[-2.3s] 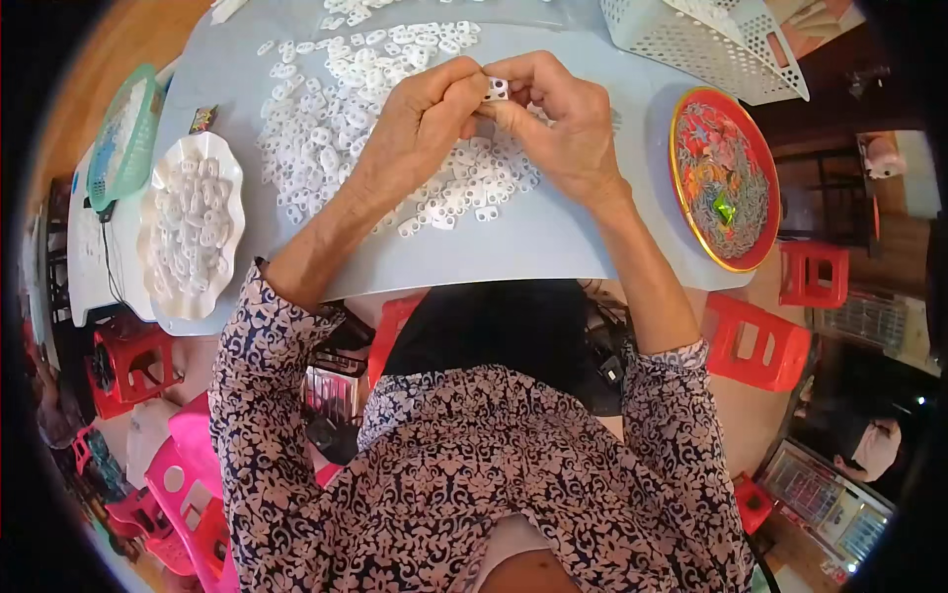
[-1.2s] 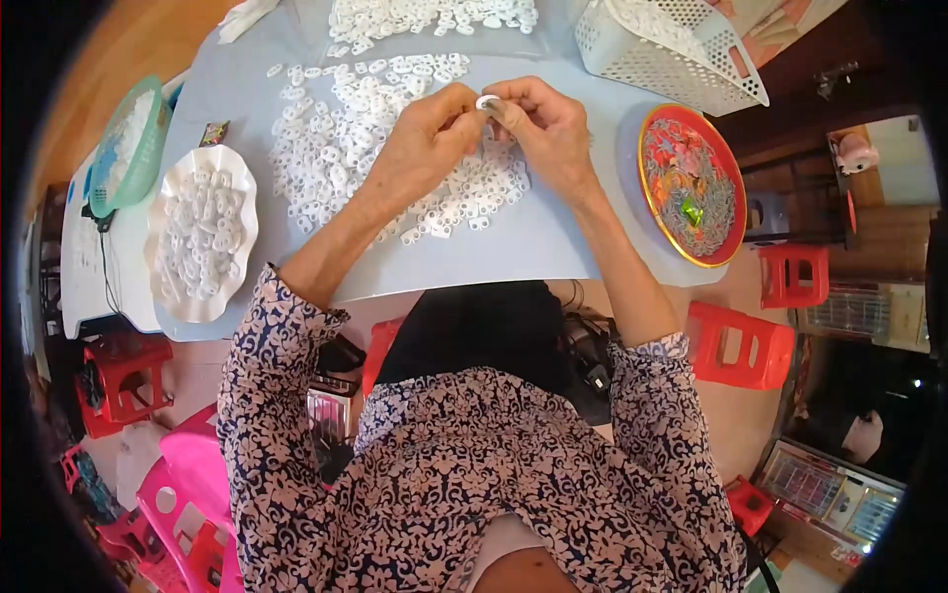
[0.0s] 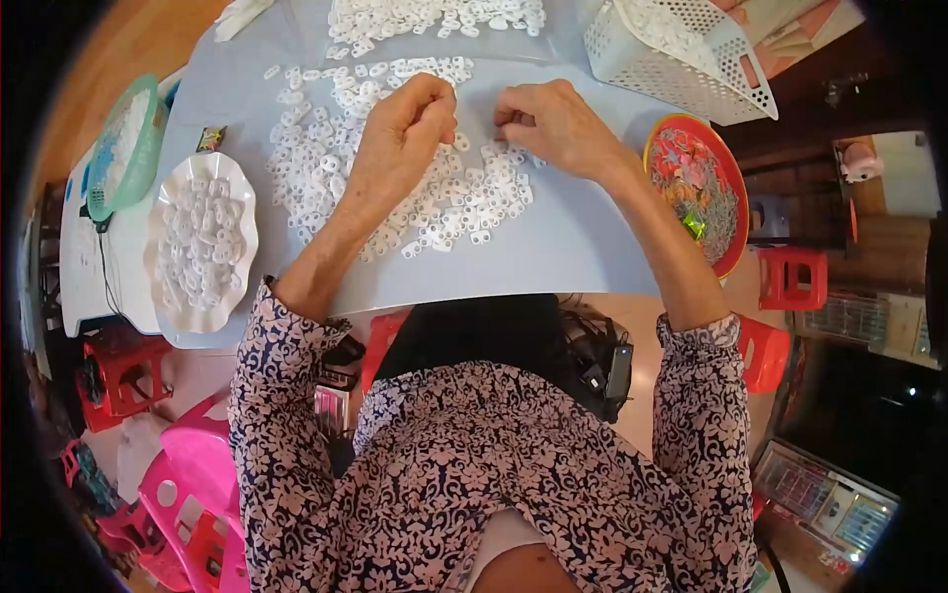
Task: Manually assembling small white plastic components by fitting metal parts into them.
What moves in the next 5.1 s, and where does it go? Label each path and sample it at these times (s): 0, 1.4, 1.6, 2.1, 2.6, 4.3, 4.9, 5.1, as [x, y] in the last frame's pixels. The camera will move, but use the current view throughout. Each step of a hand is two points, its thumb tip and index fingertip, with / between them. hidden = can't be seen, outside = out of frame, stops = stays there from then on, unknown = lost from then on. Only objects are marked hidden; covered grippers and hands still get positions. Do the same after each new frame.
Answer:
small white plastic insert: hidden [460, 100] [464, 102] [476, 112] [473, 122] [488, 135] stops
left hand: [447, 102]/[453, 112] [457, 110]/[465, 120] [458, 109]/[467, 118] [463, 115]/[470, 127] [465, 121]/[469, 135] [478, 135]/[479, 157] stops
right hand: [511, 133]/[508, 122] [541, 130]/[541, 126] [543, 160]/[541, 151] [542, 154]/[543, 150] [493, 113]/[485, 98] [491, 118]/[489, 125] [500, 119]/[486, 112] [504, 123]/[485, 118]

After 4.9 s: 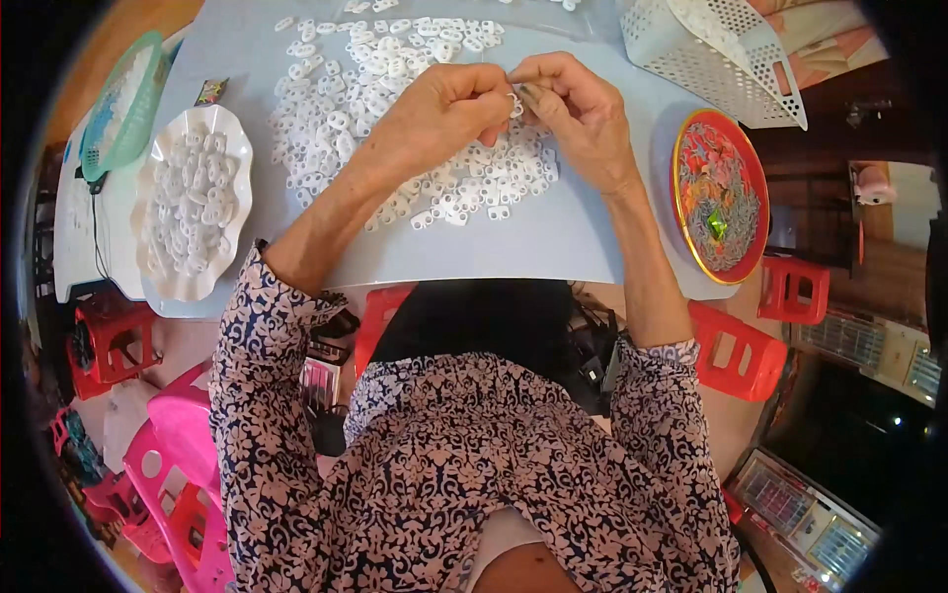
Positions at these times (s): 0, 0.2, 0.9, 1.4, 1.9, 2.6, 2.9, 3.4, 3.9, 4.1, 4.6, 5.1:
small white plastic insert: [514, 104] [516, 103] [517, 101] [515, 96] [514, 89] [529, 81] [528, 77] [532, 76] [523, 82] [516, 87] stops
white plastic two-hole shell: hidden hidden hidden hidden hidden hidden hidden [501, 91] [505, 69] [497, 64] [499, 67] [500, 75]
left hand: [502, 103]/[497, 128] [505, 107]/[499, 132] [501, 104]/[502, 125] [504, 99]/[505, 116] [503, 98]/[504, 115] [479, 109]/[484, 95] [473, 112]/[482, 90] [494, 105]/[492, 96] [497, 73]/[509, 63] [490, 64]/[501, 54] [487, 67]/[504, 56] [492, 72]/[505, 63]

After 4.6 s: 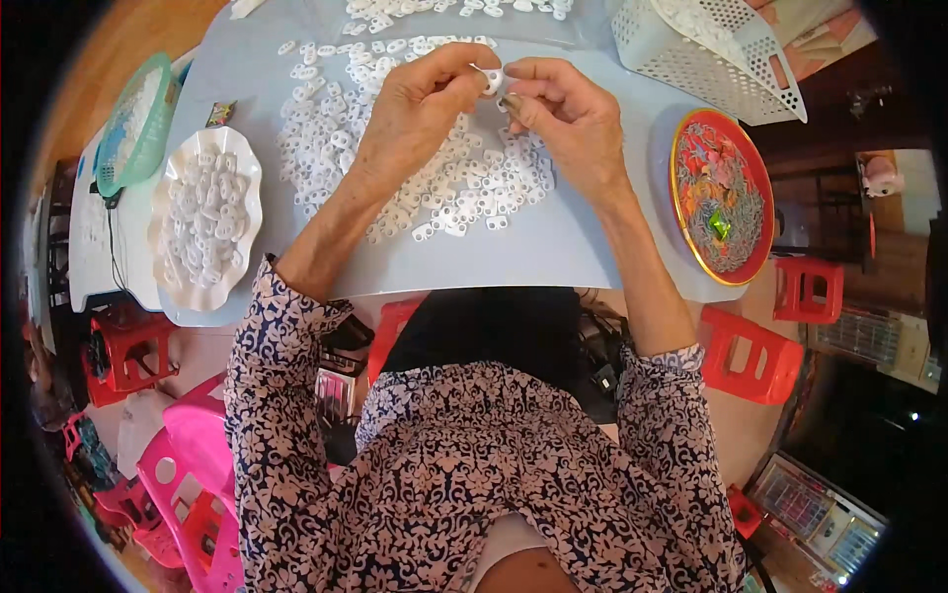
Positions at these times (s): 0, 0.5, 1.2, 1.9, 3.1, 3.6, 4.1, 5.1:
white plastic two-hole shell: [490, 80] [491, 88] [496, 85] [503, 87] [506, 93] [509, 97] [513, 105] [492, 103]
left hand: [478, 81]/[495, 69] [483, 86]/[496, 76] [482, 83]/[492, 75] [487, 86]/[495, 76] [485, 92]/[487, 119] [489, 95]/[488, 121] [491, 101]/[489, 127] [489, 112]/[493, 121]
right hand: [514, 100]/[508, 74] [516, 102]/[509, 73] [515, 107]/[506, 76] [518, 104]/[510, 71] [496, 120]/[500, 83] [496, 119]/[506, 90] [492, 125]/[504, 100] [509, 103]/[502, 97]

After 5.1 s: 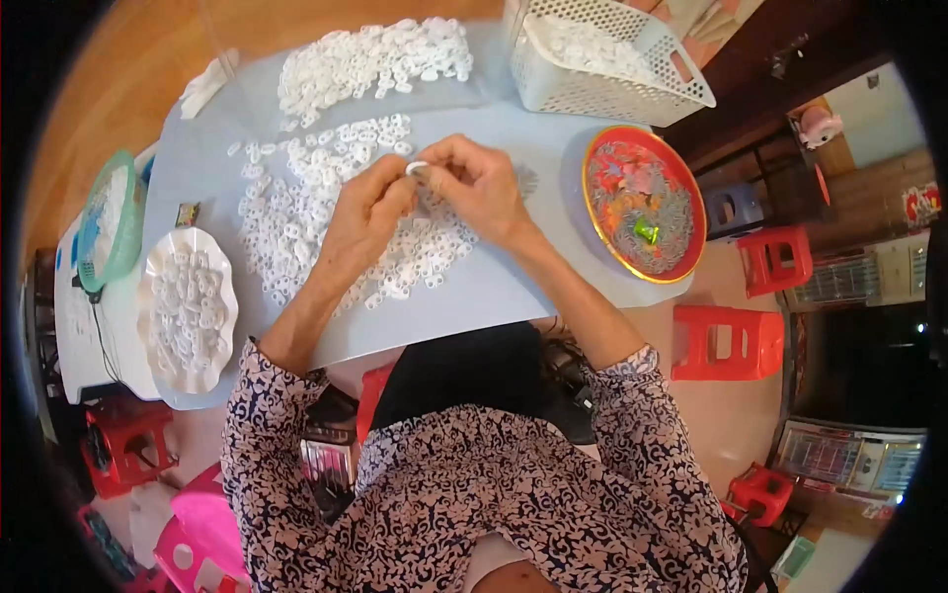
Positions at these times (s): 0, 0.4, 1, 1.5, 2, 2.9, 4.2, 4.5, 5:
left hand: [414, 178]/[419, 184] [354, 120]/[374, 129] [319, 119]/[345, 117] [336, 126]/[360, 130] [362, 130]/[378, 139] [345, 121]/[360, 130] [371, 152]/[383, 156] [372, 151]/[383, 154] [384, 159]/[392, 161]
right hand: [431, 165]/[425, 160] [588, 32]/[590, 23] [408, 126]/[404, 118] [426, 161]/[420, 153] [411, 174]/[407, 167] [400, 137]/[396, 134] [392, 135]/[393, 136] [483, 124]/[484, 122] [512, 147]/[511, 145]

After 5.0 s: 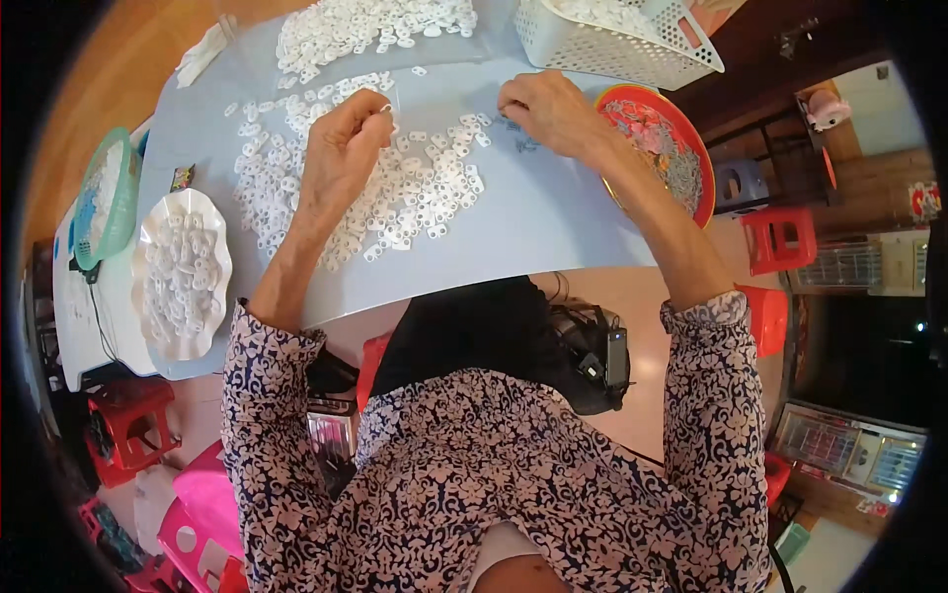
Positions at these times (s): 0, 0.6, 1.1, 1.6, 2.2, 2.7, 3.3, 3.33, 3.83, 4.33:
small white plastic insert: [387, 108] [389, 111] [394, 115] [398, 115] [399, 116] [399, 118] [404, 119] [403, 118] [409, 131] [415, 133]
tiny metal spring: hidden hidden hidden hidden hidden [510, 109] [426, 114] [422, 114] [418, 127] [422, 128]
left hand: [381, 118]/[389, 121] [388, 120]/[393, 125] [391, 123]/[396, 127] [395, 125]/[398, 130] [395, 127]/[400, 132] [394, 127]/[400, 131] [392, 126]/[403, 129] [393, 126]/[403, 129] [399, 136]/[404, 143] [405, 139]/[408, 146]
right hand: [510, 108]/[509, 107] [504, 115]/[506, 111] [514, 119]/[521, 115] [517, 118]/[512, 109] [508, 119]/[505, 115] [520, 114]/[512, 105] [437, 111]/[429, 92] [432, 112]/[424, 93] [425, 126]/[420, 101] [429, 126]/[423, 102]

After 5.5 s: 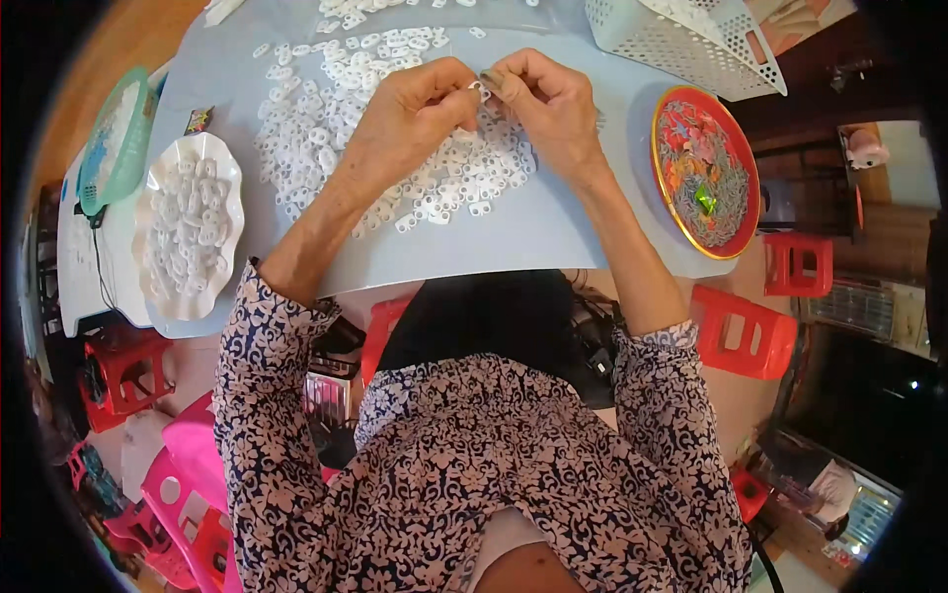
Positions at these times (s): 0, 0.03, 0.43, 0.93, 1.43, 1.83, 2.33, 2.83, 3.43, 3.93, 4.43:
small white plastic insert: [480, 89] [479, 90] [438, 90] [497, 86] [508, 61] [503, 66] [491, 75] [491, 79] [477, 87] stops
left hand: [468, 98]/[471, 112] [469, 98]/[471, 112] [454, 98]/[451, 112] [449, 93]/[453, 107] [436, 87]/[442, 81] [431, 80]/[438, 73] [454, 76]/[462, 73] [470, 83]/[477, 90] [450, 59]/[464, 77] [452, 60]/[469, 77] [465, 74]/[474, 100]
right hand: [490, 76]/[487, 87] [490, 76]/[488, 87] [474, 85]/[472, 95] [477, 80]/[470, 87] [520, 56]/[509, 60] [511, 60]/[503, 62] [499, 70]/[488, 73] [503, 66]/[488, 69] [483, 85]/[483, 67] [489, 87]/[487, 65] [490, 90]/[483, 59]

